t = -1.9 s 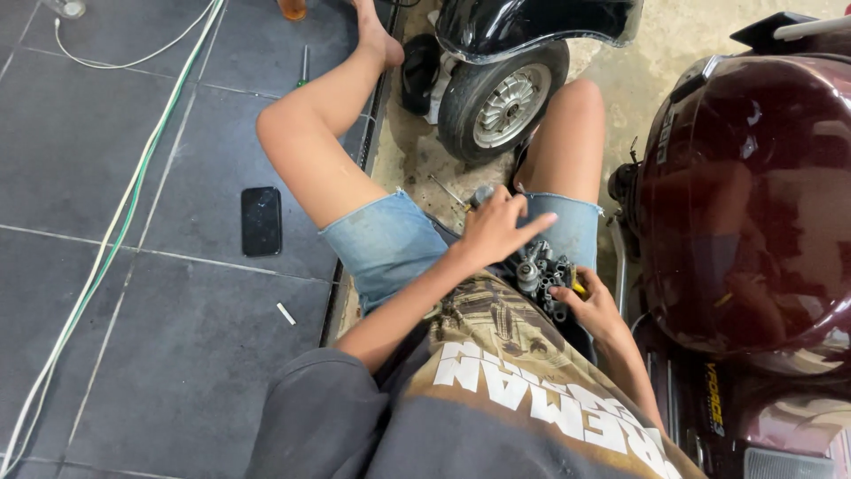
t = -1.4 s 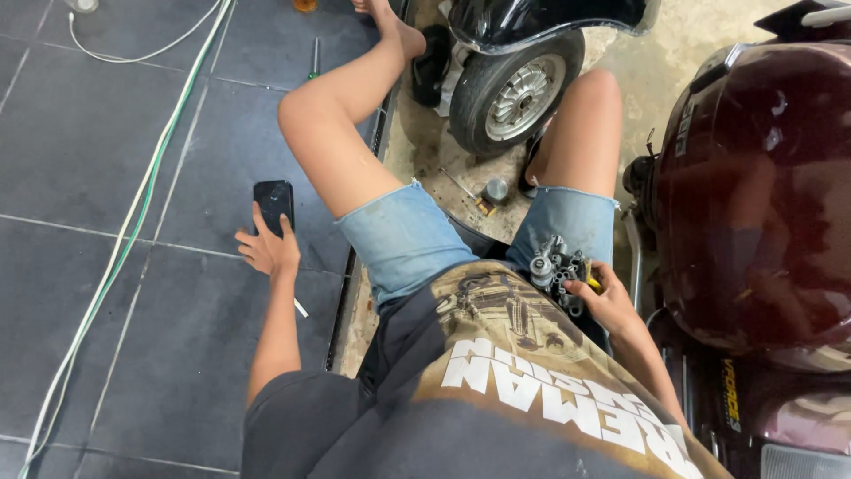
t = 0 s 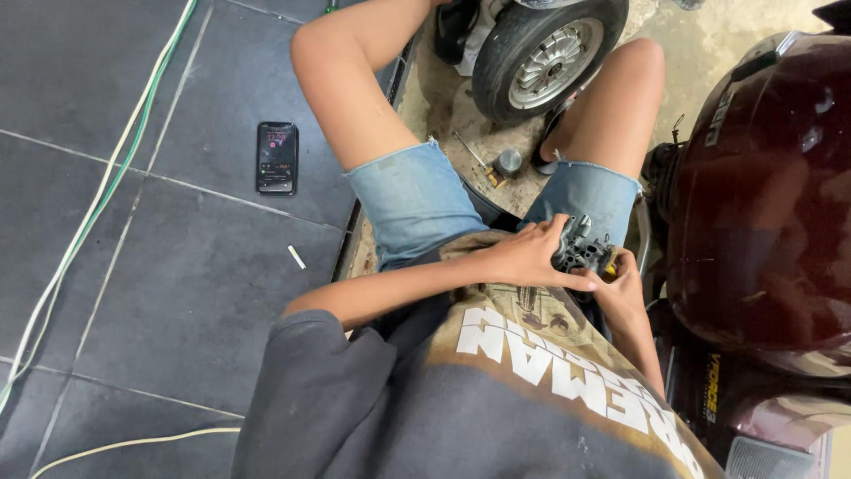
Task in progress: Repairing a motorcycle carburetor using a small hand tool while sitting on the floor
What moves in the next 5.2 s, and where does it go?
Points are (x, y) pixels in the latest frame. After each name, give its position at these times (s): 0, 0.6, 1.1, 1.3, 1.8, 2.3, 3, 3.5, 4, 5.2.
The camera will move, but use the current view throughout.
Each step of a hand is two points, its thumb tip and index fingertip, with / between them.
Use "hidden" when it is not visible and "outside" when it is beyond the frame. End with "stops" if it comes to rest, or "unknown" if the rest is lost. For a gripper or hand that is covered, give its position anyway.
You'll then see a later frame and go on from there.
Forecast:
yellow utility knife: (610, 269) (606, 255) (642, 265) (640, 271) (646, 268) (666, 277) (679, 254) (684, 243) (666, 234) (659, 229)
left hand: (594, 291)/(568, 221) (603, 220)/(585, 215) (592, 224)/(577, 228) (593, 223)/(576, 225) (576, 224)/(568, 215) (580, 231)/(579, 215) (581, 226)/(578, 211) stops
right hand: (578, 271)/(603, 251) (574, 254)/(614, 233) (597, 259)/(606, 254) (593, 258)/(600, 254) (600, 256)/(608, 254) (630, 253)/(632, 253) (627, 244)/(627, 242) (627, 240)/(631, 236) (614, 240)/(617, 235) (587, 246)/(612, 239)

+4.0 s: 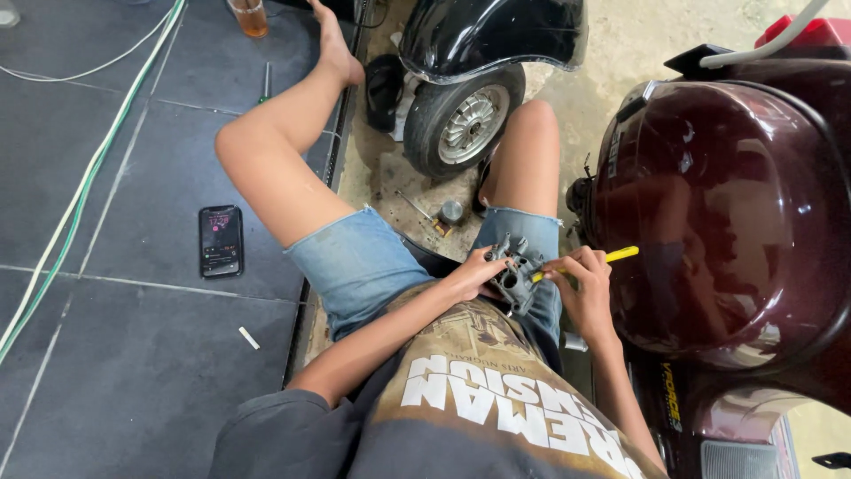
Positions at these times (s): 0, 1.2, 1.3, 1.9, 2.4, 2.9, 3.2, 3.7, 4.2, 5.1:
yellow utility knife: (585, 263) (578, 260) (575, 267) (571, 279) (564, 286) (580, 271) (587, 262) (583, 263) (576, 269) (571, 293)
right hand: (543, 275)/(545, 271) (521, 285)/(542, 275) (516, 295)/(537, 283) (515, 308)/(532, 295) (509, 317)/(526, 299) (518, 296)/(539, 286) (526, 289)/(546, 280) (522, 289)/(542, 281) (512, 296)/(535, 288) (510, 312)/(529, 302)

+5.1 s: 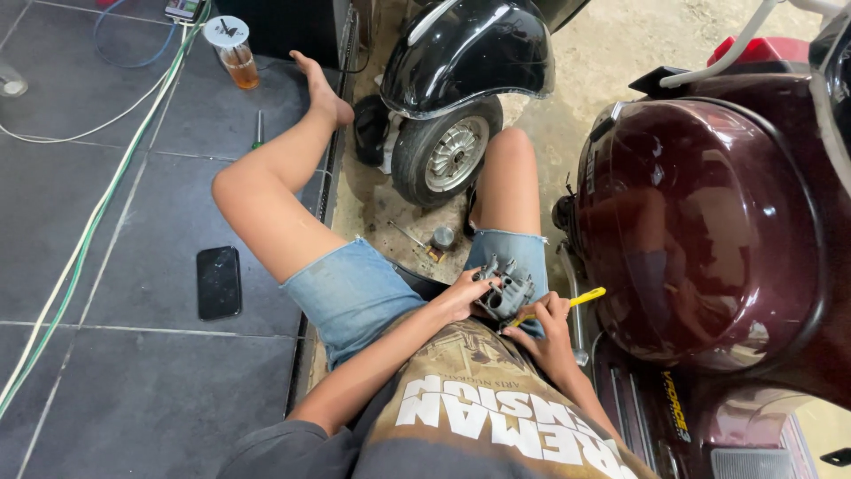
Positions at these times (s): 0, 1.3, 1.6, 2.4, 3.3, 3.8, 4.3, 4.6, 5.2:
yellow utility knife: (558, 306) (559, 292) (570, 282) (557, 304) (558, 310) (562, 305) (561, 301) (564, 295) (563, 305)
right hand: (502, 329)/(520, 318) (502, 320)/(518, 305) (514, 310)/(530, 296) (503, 336)/(517, 320) (499, 340)/(512, 327) (504, 334)/(515, 322) (502, 331)/(514, 320) (504, 323)/(517, 313) (504, 338)/(516, 326)

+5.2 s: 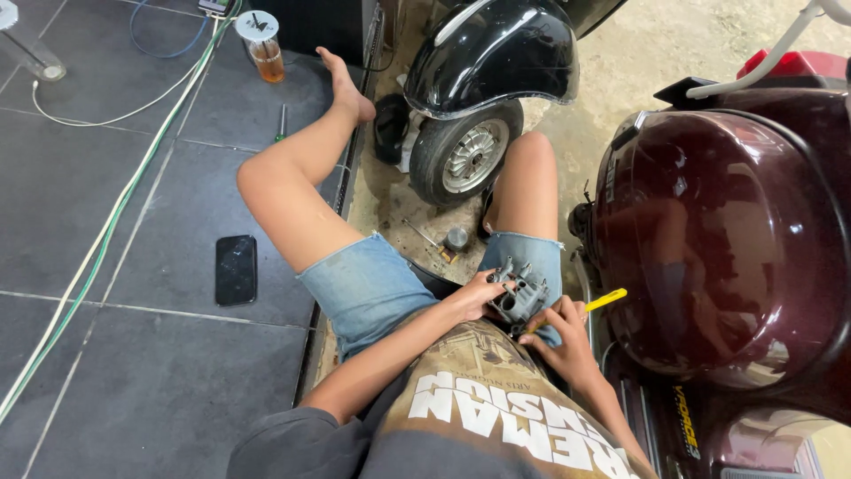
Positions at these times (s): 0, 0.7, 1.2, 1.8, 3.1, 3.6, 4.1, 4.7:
yellow utility knife: (578, 310) (592, 287) (587, 288) (576, 302) (594, 287) (574, 304) (572, 311) (581, 300)
right hand: (517, 340)/(530, 329) (533, 304)/(547, 296) (526, 309)/(541, 299) (515, 328)/(530, 318) (526, 311)/(540, 300) (517, 337)/(530, 324) (515, 340)/(527, 328) (518, 331)/(533, 321)

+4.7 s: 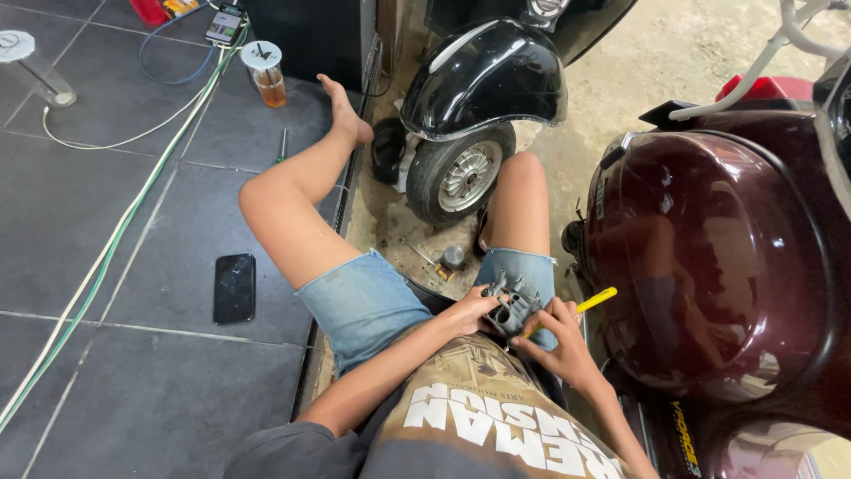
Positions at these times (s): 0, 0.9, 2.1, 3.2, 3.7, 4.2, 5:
right hand: (512, 342)/(526, 332) (501, 351)/(519, 323) (515, 329)/(532, 323) (515, 320)/(532, 316) (507, 328)/(525, 323) (497, 332)/(518, 326) (495, 337)/(514, 328)

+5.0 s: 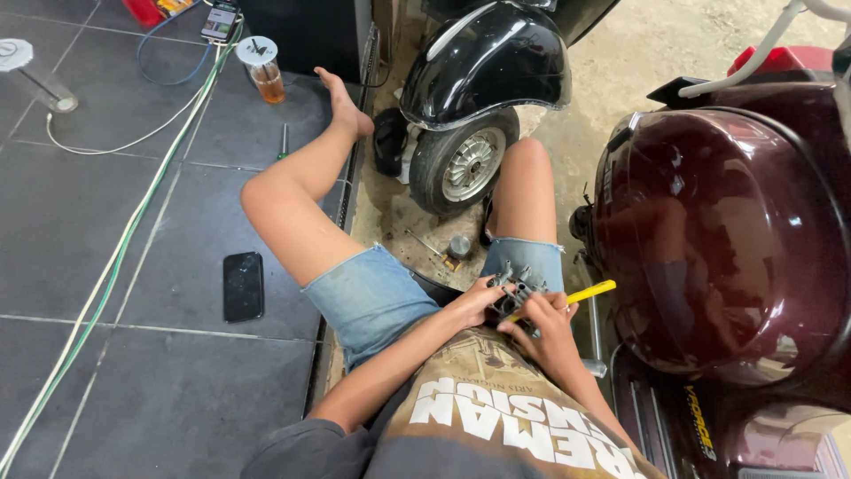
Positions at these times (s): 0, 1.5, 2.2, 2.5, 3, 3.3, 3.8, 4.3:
yellow utility knife: (562, 301) (576, 303) (578, 302) (591, 312) (595, 318) (595, 312) (599, 314) (607, 311)
right hand: (499, 327)/(518, 318) (508, 321)/(530, 315) (534, 304)/(546, 312) (539, 305)/(549, 309) (541, 310)/(552, 316) (540, 304)/(551, 311) (546, 305)/(556, 312) (551, 302)/(562, 309)

